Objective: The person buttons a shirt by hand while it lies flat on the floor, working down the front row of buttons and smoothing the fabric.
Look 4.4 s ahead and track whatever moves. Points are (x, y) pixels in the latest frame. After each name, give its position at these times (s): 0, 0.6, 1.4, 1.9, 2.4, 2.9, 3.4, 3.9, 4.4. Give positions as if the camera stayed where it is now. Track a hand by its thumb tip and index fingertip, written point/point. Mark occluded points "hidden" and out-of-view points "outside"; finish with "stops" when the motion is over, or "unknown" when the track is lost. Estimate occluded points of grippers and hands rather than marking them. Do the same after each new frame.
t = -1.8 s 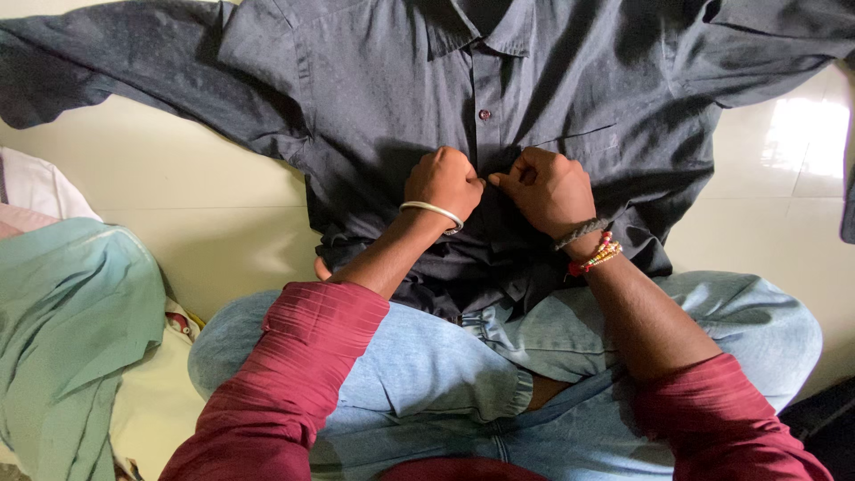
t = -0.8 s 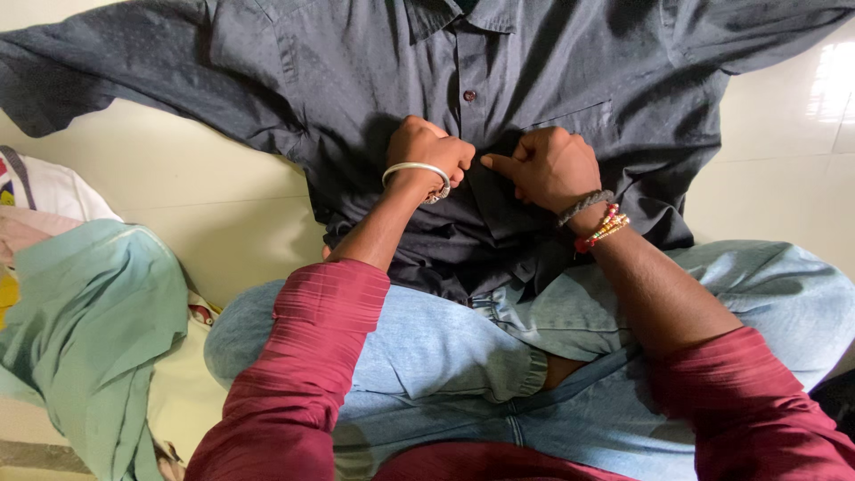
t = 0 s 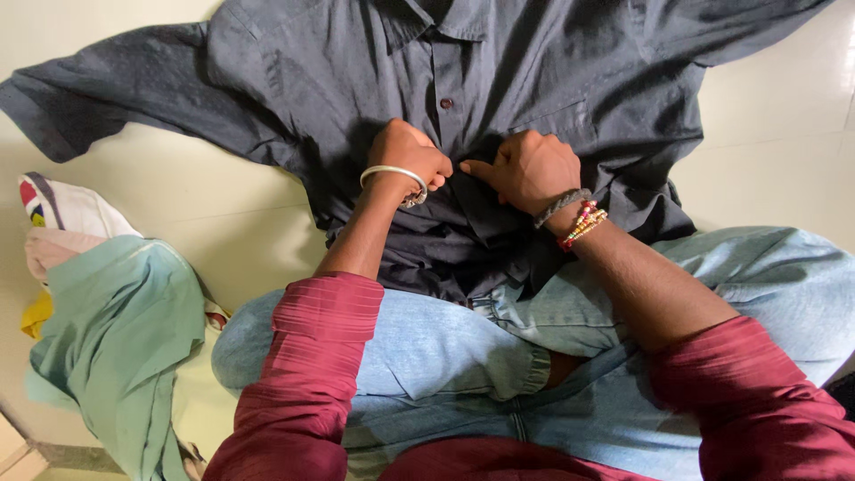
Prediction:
dark grey button-up shirt: (456, 162) (462, 154) (466, 164) (471, 153) (470, 129) (482, 20) (489, 46) (493, 52) (464, 36)
left hand: (443, 167)/(439, 171) (452, 165)/(441, 170) (456, 174)/(439, 183) (462, 156)/(451, 155) (476, 144)/(456, 51) outside (432, 199)/(410, 110) (429, 208)/(407, 92) (400, 203)/(373, 81)
right hand: (466, 166)/(506, 185) (469, 159)/(500, 179) (477, 165)/(511, 175) (482, 169)/(474, 147) (455, 238)/(469, 159) (453, 260)/(460, 170) (474, 282)/(469, 214) (467, 264)/(490, 229) (444, 236)/(451, 226)

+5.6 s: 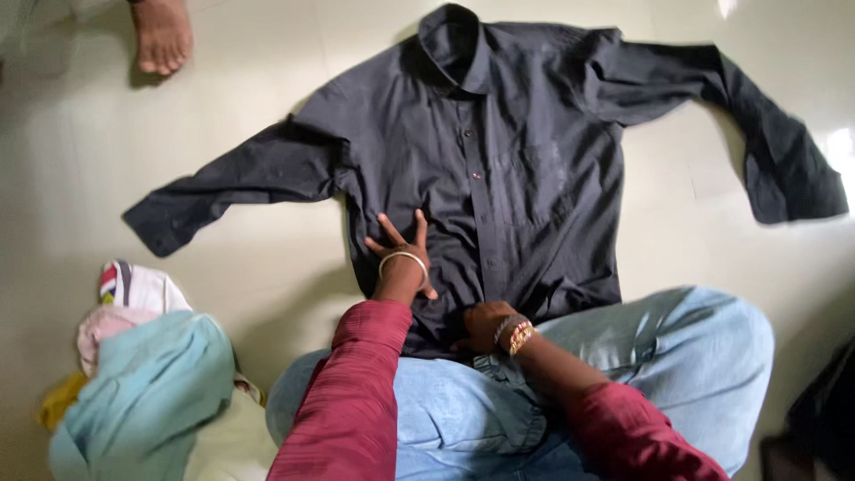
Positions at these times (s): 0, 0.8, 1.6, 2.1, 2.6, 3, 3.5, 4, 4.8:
dark grey button-up shirt: (477, 182) (459, 202) (443, 197) (441, 206) (457, 211) (456, 208) (454, 213) stops
left hand: (437, 298)/(419, 214) (452, 293)/(435, 238) (409, 255)/(412, 196) (455, 275)/(452, 269) (451, 356)/(451, 360) (460, 270)/(459, 266) (450, 268)/(446, 249) (455, 271)/(456, 252) (453, 263)/(450, 248)
right hand: (453, 350)/(478, 330) (491, 261)/(519, 199) (454, 279)/(449, 234) (469, 240)/(467, 214) (454, 262)/(480, 248) (471, 254)/(473, 245) (471, 249)/(475, 249) (475, 258)/(471, 248) (472, 258)/(463, 248)

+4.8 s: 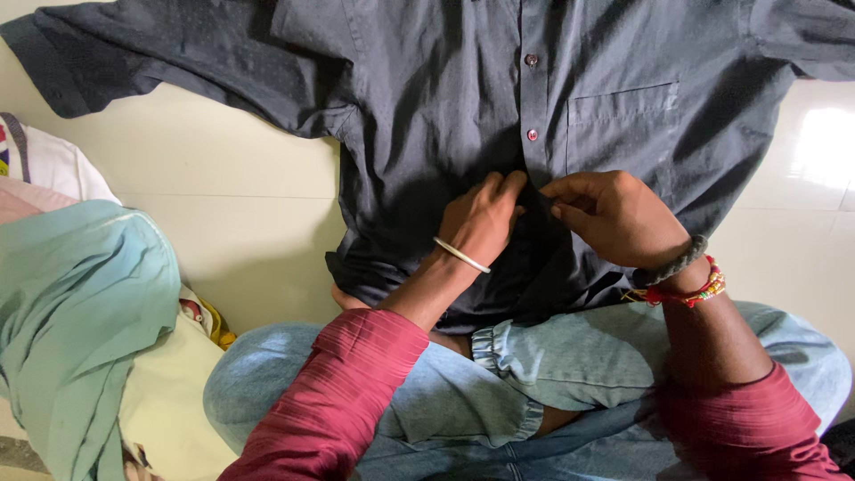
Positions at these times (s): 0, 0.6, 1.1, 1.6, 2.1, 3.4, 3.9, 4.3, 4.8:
left hand: (519, 206)/(519, 184) (517, 201)/(514, 197) (536, 200)/(537, 194) (540, 197)/(535, 194) (541, 198)/(538, 186) (538, 189)/(530, 187) (534, 187)/(528, 186) (530, 181)/(523, 179) (536, 187)/(528, 188)
right hand: (556, 213)/(543, 193) (556, 214)/(548, 196) (562, 207)/(551, 191) (551, 203)/(550, 189) (558, 195)/(547, 186) (563, 183)/(552, 178) (563, 183)/(549, 179) (553, 185)/(543, 184) (553, 184)/(544, 182)

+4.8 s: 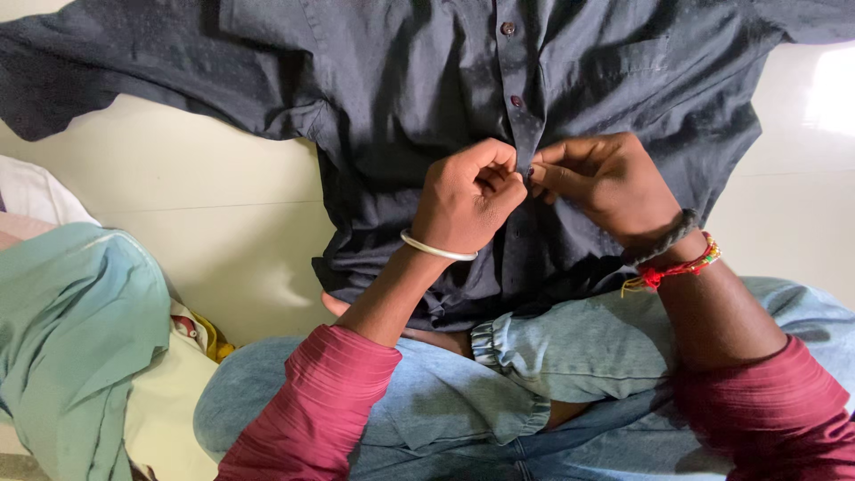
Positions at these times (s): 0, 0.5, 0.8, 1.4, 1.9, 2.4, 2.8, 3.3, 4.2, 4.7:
left hand: (519, 175)/(510, 177) (526, 169)/(518, 169) (525, 168)/(517, 169) (527, 171)/(519, 175) (526, 183)/(515, 188) (522, 177)/(514, 187) (528, 177)/(518, 184) (519, 183)/(507, 177) (396, 186)/(350, 83) (489, 174)/(517, 104)
right hand: (539, 171)/(529, 169) (547, 163)/(538, 160) (556, 165)/(549, 160) (554, 177)/(544, 173) (549, 188)/(544, 171) (548, 181)/(540, 169) (549, 168)/(541, 171) (553, 178)/(543, 169) (677, 137)/(849, 44) (511, 263)/(518, 207)

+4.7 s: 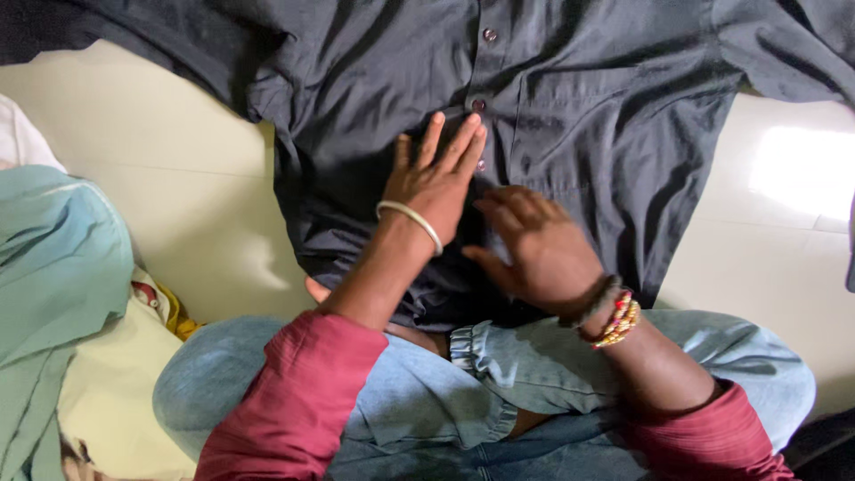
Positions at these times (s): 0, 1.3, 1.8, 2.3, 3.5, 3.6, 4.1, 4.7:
dark grey button-up shirt: (478, 112) outside outside hidden (522, 120) (525, 105) (521, 87) (520, 88)
right hand: (473, 255)/(483, 204) (465, 240)/(478, 169) (475, 301)/(498, 265) (481, 255)/(480, 251) (554, 197)/(588, 127) (545, 196)/(589, 122) (517, 203)/(547, 121) (505, 243)/(530, 160)

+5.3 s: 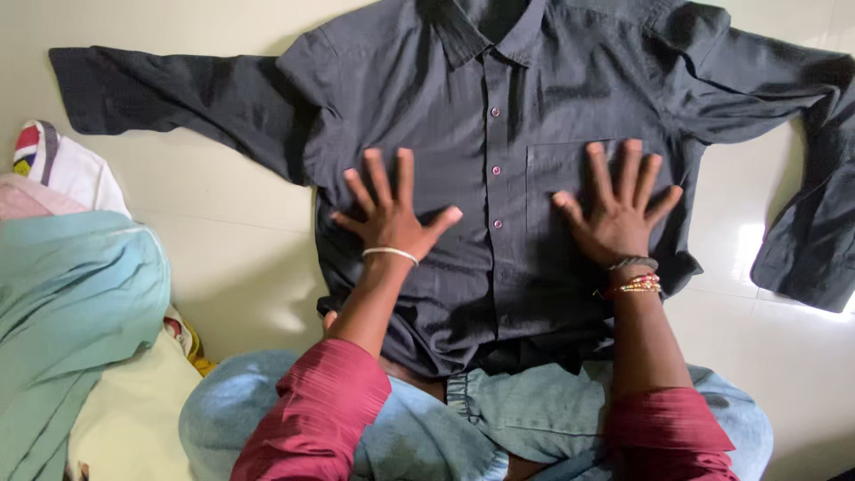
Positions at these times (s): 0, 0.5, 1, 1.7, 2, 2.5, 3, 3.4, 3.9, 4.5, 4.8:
dark grey button-up shirt: (496, 176) (506, 150) (501, 143) (491, 95) (488, 103) (505, 188) (512, 181) (519, 143) (510, 145) stops
left hand: (458, 214)/(409, 150) (524, 160)/(529, 109) (523, 125)/(525, 64) outside (519, 58)/outside (490, 134)/(471, 59) (452, 106)/(419, 8) (453, 37)/outside (493, 159)/(482, 72) (441, 161)/(404, 75) (442, 160)/(405, 74)
right hand: (559, 193)/(595, 144) (494, 201)/(523, 147) (481, 207)/(506, 153) (430, 294)/(458, 227) (532, 222)/(533, 195) (591, 186)/(653, 143) (551, 130)/(607, 77) (638, 64)/(697, 10) (629, 64)/(675, 14) (478, 187)/(521, 133) (637, 190)/(688, 156)

